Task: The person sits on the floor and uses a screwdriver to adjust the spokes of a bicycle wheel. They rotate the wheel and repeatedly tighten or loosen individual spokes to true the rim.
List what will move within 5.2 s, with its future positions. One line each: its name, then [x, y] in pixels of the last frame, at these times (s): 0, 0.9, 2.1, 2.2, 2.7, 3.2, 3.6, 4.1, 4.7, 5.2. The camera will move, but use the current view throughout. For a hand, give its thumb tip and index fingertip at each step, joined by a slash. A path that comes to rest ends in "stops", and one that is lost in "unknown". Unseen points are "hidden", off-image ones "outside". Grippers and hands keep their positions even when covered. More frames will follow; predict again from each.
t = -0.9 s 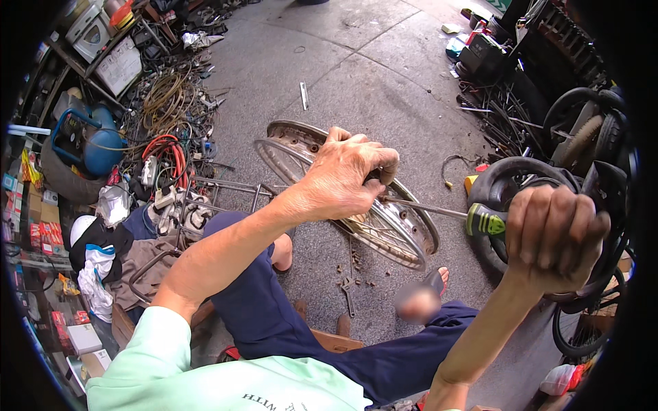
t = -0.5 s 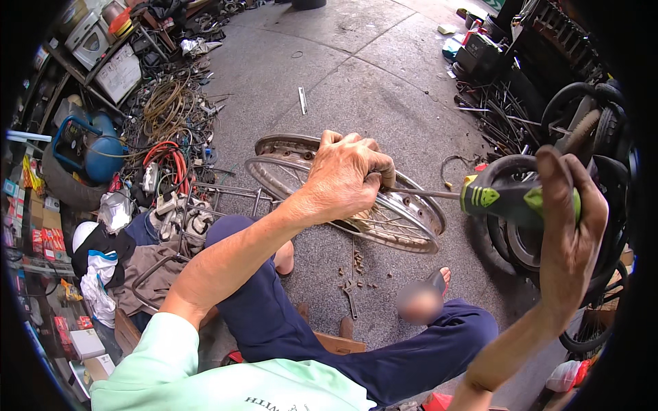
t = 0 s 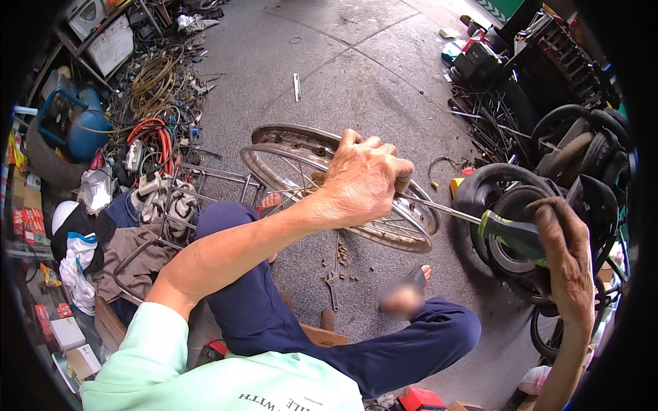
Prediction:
green and black screwdriver: [491, 226] [489, 207] [486, 207] [487, 208] [486, 206] [484, 205] [486, 204] [489, 214] [531, 265] hidden
left hand: [386, 182]/[394, 187] [379, 183]/[393, 188] [362, 195]/[382, 156] [363, 196]/[381, 156] [365, 193]/[379, 164] [364, 200]/[386, 167] [366, 198]/[372, 179] [366, 187]/[371, 176] [369, 189]/[361, 177] [354, 177]/[348, 166]
right hand: [537, 219]/[532, 218] [520, 223]/[543, 186] [521, 205]/[537, 192] [521, 209]/[539, 189] [587, 202]/[558, 212] [557, 184]/[537, 178] [528, 205]/[538, 183] [501, 227]/[545, 175] [571, 229]/[578, 216] [380, 225]/[402, 186]

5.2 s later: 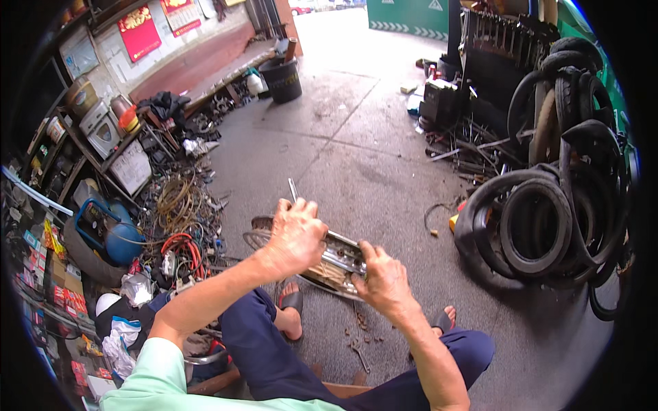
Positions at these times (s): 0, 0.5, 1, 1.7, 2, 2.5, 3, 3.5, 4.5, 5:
left hand: [321, 245]/[316, 238] [306, 247]/[307, 236] [312, 242]/[305, 235] [308, 242]/[303, 236] [312, 240]/[303, 234] [313, 238]/[304, 236] [312, 238]/[303, 235] [315, 239]/[303, 235] [312, 234]/[300, 232] [306, 234]/[293, 231]
right hand: [356, 276]/[364, 241] [343, 270]/[353, 243] [343, 271]/[353, 245] [342, 272]/[352, 244] [344, 272]/[354, 242] [345, 273]/[354, 242] [344, 275]/[355, 240] [345, 275]/[354, 242] [348, 269]/[356, 245] [345, 269]/[352, 243]

